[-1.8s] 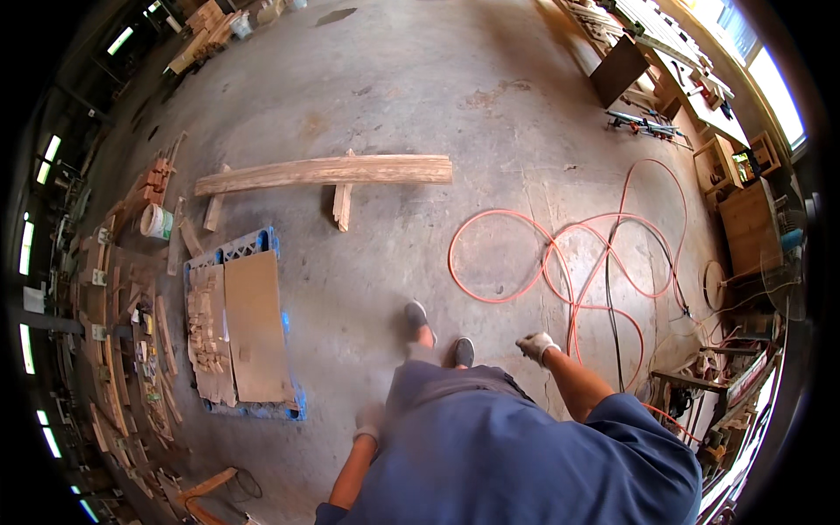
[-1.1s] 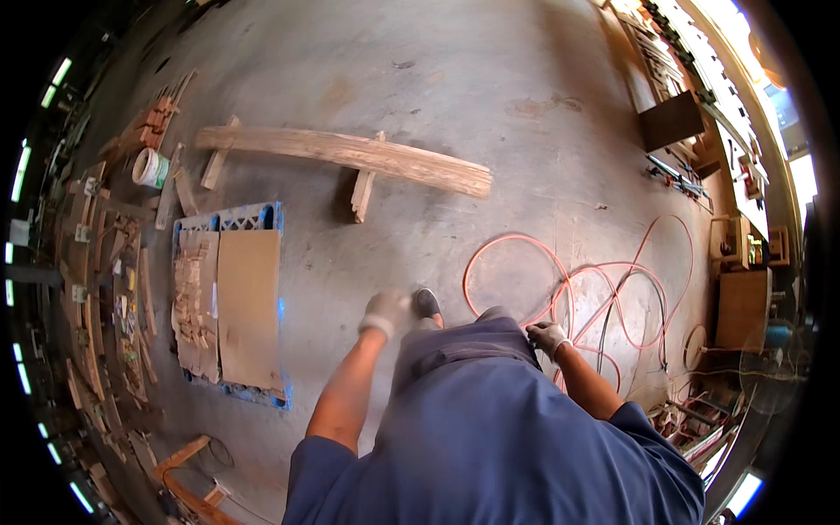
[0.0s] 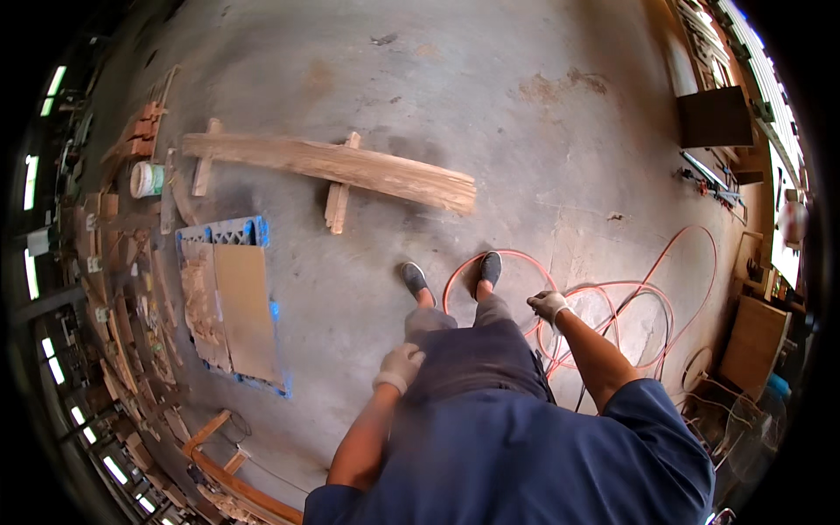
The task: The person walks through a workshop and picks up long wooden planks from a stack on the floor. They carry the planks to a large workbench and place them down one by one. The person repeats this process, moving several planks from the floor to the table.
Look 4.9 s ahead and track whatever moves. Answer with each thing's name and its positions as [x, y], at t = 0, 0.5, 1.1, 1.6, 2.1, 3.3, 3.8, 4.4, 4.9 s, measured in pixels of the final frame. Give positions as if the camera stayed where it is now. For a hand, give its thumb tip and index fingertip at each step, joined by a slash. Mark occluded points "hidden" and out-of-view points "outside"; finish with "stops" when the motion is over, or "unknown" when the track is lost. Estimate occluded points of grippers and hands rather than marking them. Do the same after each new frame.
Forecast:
long wooden plank: [331, 164] [331, 164] [353, 180] [353, 194] [318, 237] [340, 204] [383, 256] [370, 273] [322, 313]
long wooden plank: hidden hidden hidden [352, 198] [316, 234] [332, 219] [399, 258] [385, 272] [325, 318]
left hand: [423, 354]/[416, 348] [427, 346]/[413, 330] [427, 324]/[413, 310] [431, 321]/[417, 309] [386, 280]/[397, 271] [411, 269]/[443, 257] [429, 262]/[439, 260] [418, 273]/[421, 266] [381, 321]/[388, 298]
right hand: [528, 300]/[532, 302] [481, 273]/[488, 274] [477, 213]/[483, 215] [473, 230]/[476, 230] [416, 300]/[426, 296] [463, 287]/[468, 242] [621, 368]/[628, 336] [609, 350]/[621, 323] [616, 287]/[618, 262]

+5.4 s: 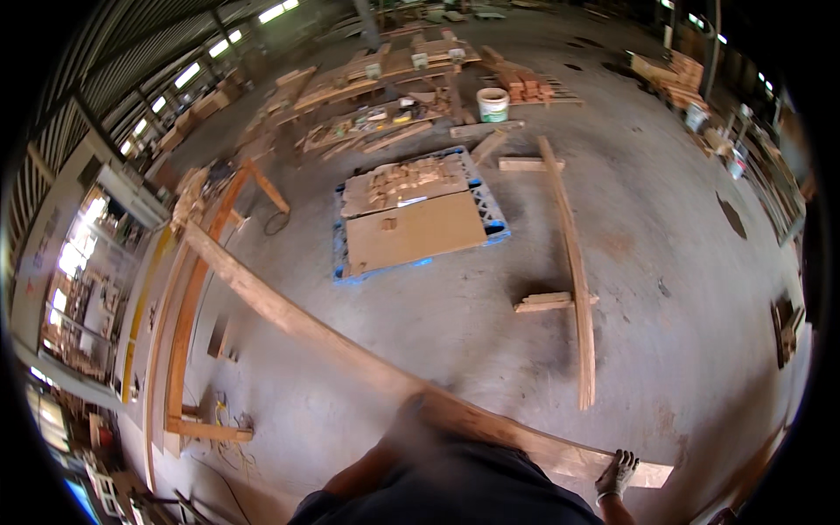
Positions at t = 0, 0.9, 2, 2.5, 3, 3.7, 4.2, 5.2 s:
long wooden plank: [407, 391] [364, 403] [297, 356] [258, 359] [230, 357] [202, 353] [202, 321] [221, 302]
long wooden plank: [407, 395] [343, 391] [268, 340] [235, 345] [216, 348] [196, 350] [183, 307] [197, 282]
left hand: [432, 409]/[438, 395] [337, 407]/[334, 404] [275, 403]/[277, 394] [241, 376]/[246, 372] [215, 342]/[224, 338] [196, 336]/[201, 333] [189, 333]/[190, 334] [198, 310]/[189, 316]
right hand: [605, 474]/[620, 453] [486, 296]/[479, 280] [310, 237]/[300, 233] [290, 237]/[275, 232] [275, 227]/[260, 223] [240, 226]/[229, 226] [213, 244]/[208, 248] [218, 266]/[213, 256]

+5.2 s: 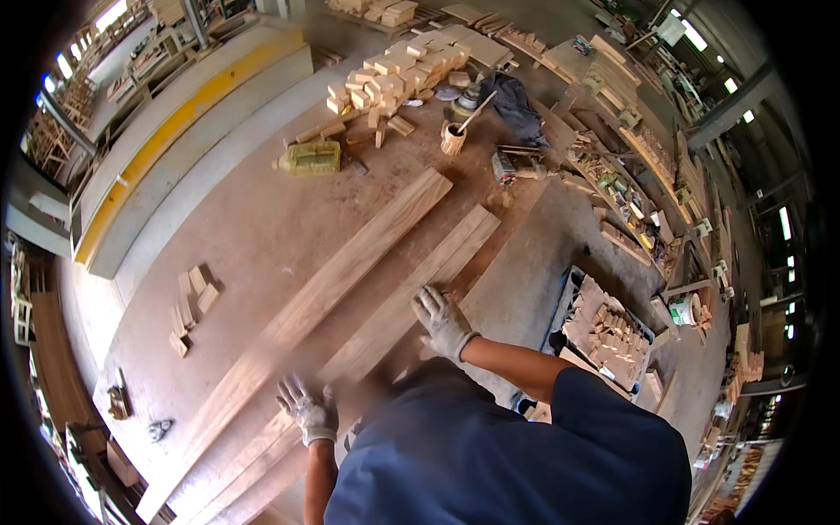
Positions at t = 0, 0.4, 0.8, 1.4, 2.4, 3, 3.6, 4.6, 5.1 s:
long wooden plank: [361, 354] [361, 346] [340, 323] [345, 332] [335, 365] [283, 417] [283, 417] [293, 407] [284, 402]
long wooden plank: [366, 360] [371, 351] [371, 351] [369, 360] [269, 452] stops
wide long wooden plank: [289, 328] [289, 328] [289, 328] [289, 328] [289, 328] [258, 377] [257, 376] [274, 326] [274, 326]
left hand: [330, 388]/[294, 374] [326, 386]/[299, 369] [313, 376]/[292, 356] [320, 380]/[305, 361] [320, 389]/[307, 371] [294, 347]/[278, 374] [304, 320]/[295, 352] [347, 372]/[318, 382] [332, 374]/[310, 394]
right hand: [420, 339]/[416, 300] [411, 343]/[413, 298] [402, 336]/[395, 290] [405, 335]/[403, 298] [401, 317]/[393, 294] [424, 231]/[398, 198] [449, 211]/[425, 179] [445, 267]/[426, 250] [434, 259]/[428, 245]

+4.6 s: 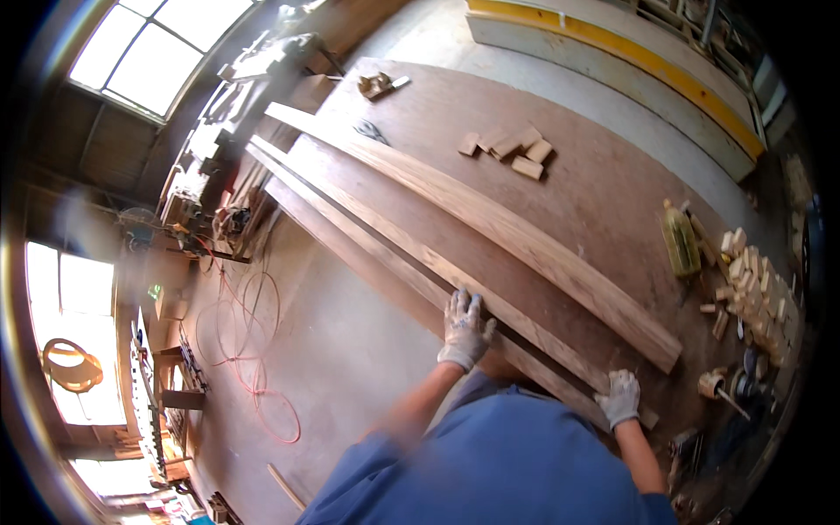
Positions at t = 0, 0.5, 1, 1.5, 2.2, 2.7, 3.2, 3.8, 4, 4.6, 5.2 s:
long wooden plank: [444, 269] [449, 261] [462, 272] [434, 247] [479, 286] [510, 310] [501, 295] [478, 287] [473, 276] [441, 256] [457, 247]
left hand: [492, 322]/[477, 295] [489, 310]/[465, 289] [494, 298]/[496, 300] [497, 299]/[497, 305] [498, 289]/[500, 299] [490, 277]/[491, 284] [485, 265]/[492, 274] [445, 268]/[478, 274] [454, 272]/[485, 276] [467, 284]/[500, 283] [528, 313]/[539, 317]
right hand: [595, 399]/[611, 377] [606, 392]/[618, 382] [614, 374]/[607, 404] [610, 378]/[611, 392] [612, 355]/[612, 374] [681, 404]/[660, 416] [666, 404]/[654, 403] [634, 403]/[650, 383] [640, 402]/[653, 384] [625, 412]/[641, 389] [644, 425]/[662, 410]

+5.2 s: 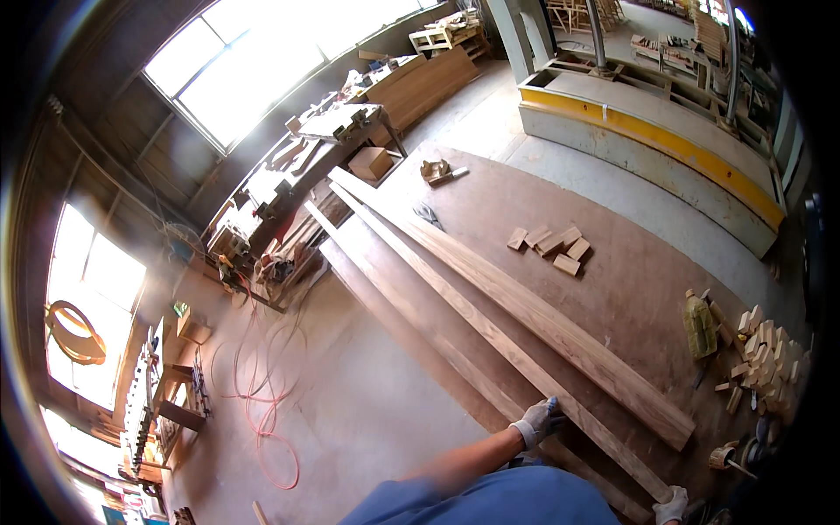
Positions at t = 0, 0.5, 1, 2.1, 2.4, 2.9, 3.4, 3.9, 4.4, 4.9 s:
long wooden plank: [492, 333] [488, 309] [493, 310] [513, 323] stops
long wooden plank: [459, 362] [459, 362] [459, 362] [500, 363] [519, 376] [491, 361] [469, 372] [481, 368] [447, 365] [421, 347]
left hand: [552, 398]/[562, 403] [549, 359]/[546, 364] [556, 358]/[552, 361] [519, 378]/[523, 384] [516, 360]/[517, 366] [519, 373]/[525, 379] [459, 375]/[496, 378] [511, 402]/[554, 409] [456, 370]/[469, 374] [442, 378]/[453, 368]
right hand: [654, 503]/[673, 487] [649, 468]/[670, 452] [660, 464]/[680, 452] [636, 462]/[653, 448] [691, 466]/[674, 479] [677, 459]/[659, 470] [640, 499]/[650, 482] [616, 489]/[636, 464] outside/[637, 509] [558, 519]/[572, 505]

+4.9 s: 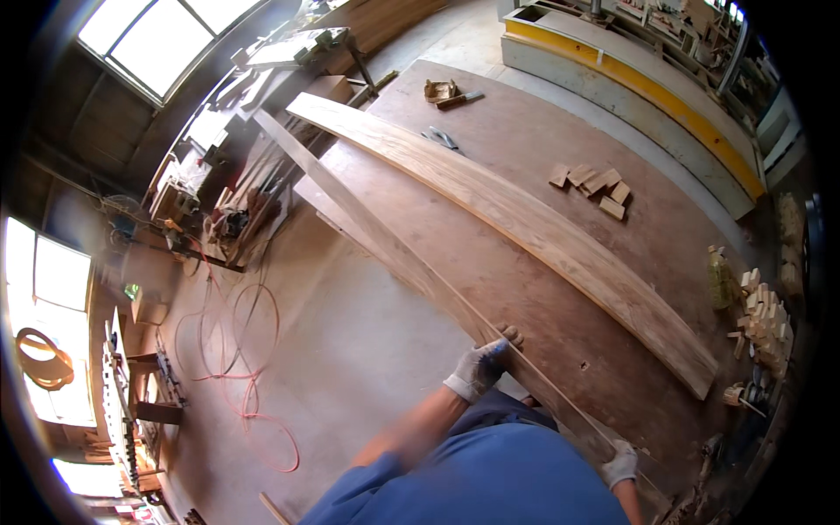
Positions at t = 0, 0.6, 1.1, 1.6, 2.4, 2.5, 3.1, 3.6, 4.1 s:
long wooden plank: [453, 302] [506, 232] [511, 205] [525, 250] [596, 389] [598, 386] [575, 375] [551, 333] [538, 335]
left hand: [501, 341]/[506, 326] [535, 301]/[586, 309] [521, 269]/[583, 303] [530, 261]/[581, 292] [467, 248]/[488, 251] [466, 247]/[485, 249] [433, 250]/[437, 236] [462, 281]/[469, 293] [490, 354]/[491, 363]
right hand: [603, 461]/[613, 446] [604, 451]/[623, 440] [607, 458]/[622, 446] [606, 465]/[616, 450] [611, 420]/[634, 405] [611, 417]/[633, 401] [560, 383]/[573, 370] [559, 351]/[560, 348] [598, 431]/[604, 431]

